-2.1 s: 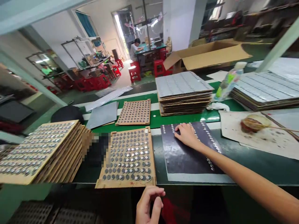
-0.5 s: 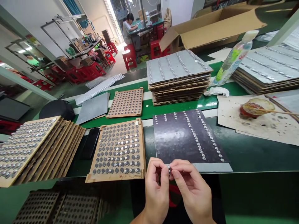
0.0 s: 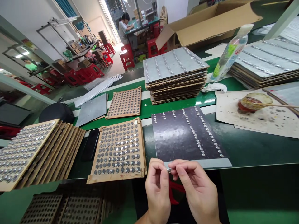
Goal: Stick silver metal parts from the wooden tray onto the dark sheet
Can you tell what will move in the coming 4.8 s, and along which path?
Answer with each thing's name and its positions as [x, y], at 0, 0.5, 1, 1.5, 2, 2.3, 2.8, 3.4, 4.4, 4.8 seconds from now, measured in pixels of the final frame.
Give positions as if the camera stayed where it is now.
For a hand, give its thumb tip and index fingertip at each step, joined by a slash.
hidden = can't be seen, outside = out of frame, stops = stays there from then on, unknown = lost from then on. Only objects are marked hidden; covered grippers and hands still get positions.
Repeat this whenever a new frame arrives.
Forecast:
small silver metal disc: [169, 170] [167, 171] [169, 168] [167, 168] [147, 158] hidden hidden hidden hidden hidden
small silver metal disc: [204, 154] [204, 154] [204, 154] [204, 154] [204, 154] [206, 155] [209, 156] [194, 165] [177, 172] [177, 173]
left hand: [163, 166]/[168, 176] [162, 169]/[167, 176] [164, 166]/[168, 174] [160, 163]/[165, 172] [142, 155]/[147, 161] [109, 144]/[112, 147] [110, 148]/[112, 149] [178, 166]/[178, 173] [172, 168]/[175, 177] [171, 170]/[174, 178]
right hand: [177, 166]/[174, 170] [172, 169]/[170, 172] [173, 170]/[170, 167] [171, 169]/[170, 173] [179, 163]/[179, 156] [190, 157]/[192, 152] [209, 158]/[210, 155] [198, 163]/[197, 165] [183, 173]/[181, 177] [185, 172]/[183, 176]

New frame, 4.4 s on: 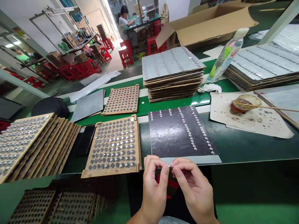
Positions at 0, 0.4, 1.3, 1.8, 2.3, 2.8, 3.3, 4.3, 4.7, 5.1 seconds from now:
small silver metal disc: [170, 166] [170, 167] [170, 166] [170, 166] [112, 146] hidden hidden hidden hidden hidden
small silver metal disc: [195, 149] [195, 149] [195, 149] [195, 149] [195, 149] [194, 149] [170, 165] [165, 164] [167, 166] [165, 163]
left hand: [165, 162]/[167, 171] [164, 164]/[167, 172] [165, 162]/[167, 172] [165, 161]/[166, 172] [118, 146]/[121, 151] [104, 144]/[106, 146] [163, 161]/[163, 168] [161, 162]/[163, 170] [161, 163]/[164, 170] [159, 160]/[162, 167]
right hand: [175, 166]/[173, 171] [177, 166]/[175, 170] [175, 169]/[172, 172] [172, 169]/[171, 174] [199, 151]/[199, 148] [195, 149]/[196, 148] [174, 162]/[173, 165] [174, 166]/[171, 169] [176, 163]/[172, 167] [172, 173]/[170, 177]

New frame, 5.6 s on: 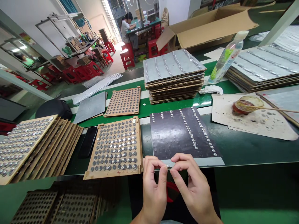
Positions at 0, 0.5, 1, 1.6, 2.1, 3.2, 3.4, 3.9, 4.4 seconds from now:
left hand: [162, 163]/[164, 170] [163, 162]/[166, 171] [163, 161]/[165, 170] [164, 162]/[166, 173] [166, 163]/[167, 173] stops
right hand: [173, 167]/[173, 171] [171, 167]/[170, 173] [171, 173]/[169, 176] [179, 165]/[178, 173] [183, 167]/[181, 167] [178, 171]/[171, 176] [178, 171]/[171, 176] [178, 174]/[175, 171] [179, 172]/[178, 176]

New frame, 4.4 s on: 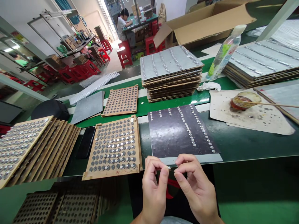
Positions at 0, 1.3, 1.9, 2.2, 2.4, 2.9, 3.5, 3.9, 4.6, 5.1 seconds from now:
small silver metal disc: [169, 167] [169, 168] [99, 149] hidden hidden hidden hidden hidden hidden hidden
small silver metal disc: [194, 145] [194, 145] [194, 145] [194, 145] [197, 146] [179, 155] [162, 164] stops
left hand: [164, 163]/[166, 174] [165, 164]/[166, 175] [101, 145]/[103, 147] [101, 146]/[103, 149] [101, 148]/[102, 150] [157, 160]/[158, 166] [157, 160]/[160, 169] [158, 163]/[161, 170] [159, 164]/[163, 172] [160, 160]/[162, 170]
right hand: [177, 170]/[176, 174] [173, 162]/[175, 172] [190, 146]/[186, 139] [198, 145]/[195, 144] [198, 145]/[198, 145] [182, 153]/[182, 155] [168, 171]/[163, 168] [167, 167]/[166, 170] [170, 167]/[168, 171] [171, 167]/[169, 168]

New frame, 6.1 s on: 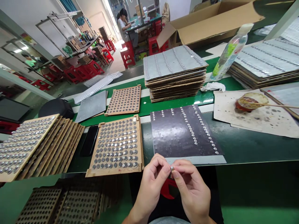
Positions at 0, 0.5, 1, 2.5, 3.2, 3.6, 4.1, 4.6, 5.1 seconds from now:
small silver metal disc: [172, 168] [291, 153] outside hidden hidden hidden hidden hidden hidden
small silver metal disc: [196, 143] [196, 143] [196, 143] [196, 143] [187, 150] [177, 165] [173, 166] [171, 164] [173, 167]
left hand: [168, 162]/[168, 175] [173, 158]/[171, 167] [174, 161]/[170, 165] [170, 162]/[168, 167] [173, 160]/[171, 166] [176, 161]/[174, 169] [170, 162]/[171, 171] [165, 161]/[168, 169] [167, 163]/[171, 173]
right hand: [174, 168]/[173, 171] [298, 156]/outside outside outside [193, 150]/[191, 151] [181, 164]/[179, 167] [176, 166]/[173, 167] [179, 167]/[176, 169] [182, 164]/[178, 167]

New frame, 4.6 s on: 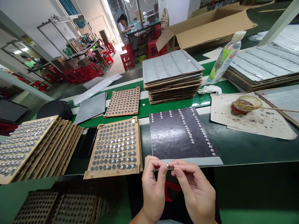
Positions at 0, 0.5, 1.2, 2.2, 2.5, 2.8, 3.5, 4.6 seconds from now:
small silver metal disc: [168, 166] [170, 168] [170, 169] [170, 167] [170, 167] [140, 156] [101, 144] hidden
small silver metal disc: [193, 142] [193, 142] [193, 142] [193, 142] [193, 142] [193, 142] [193, 142] [174, 166]
left hand: [162, 162]/[165, 170] [164, 164]/[168, 173] [166, 165]/[168, 174] [165, 161]/[168, 172] [166, 161]/[167, 173] [134, 153]/[138, 159] [104, 142]/[106, 144] [171, 163]/[171, 171]
right hand: [175, 167]/[173, 170] [178, 165]/[175, 167] [172, 165]/[173, 173] [174, 167]/[172, 170] [173, 160]/[174, 170] [185, 154]/[184, 152] [199, 148]/[199, 148] [177, 167]/[175, 168]

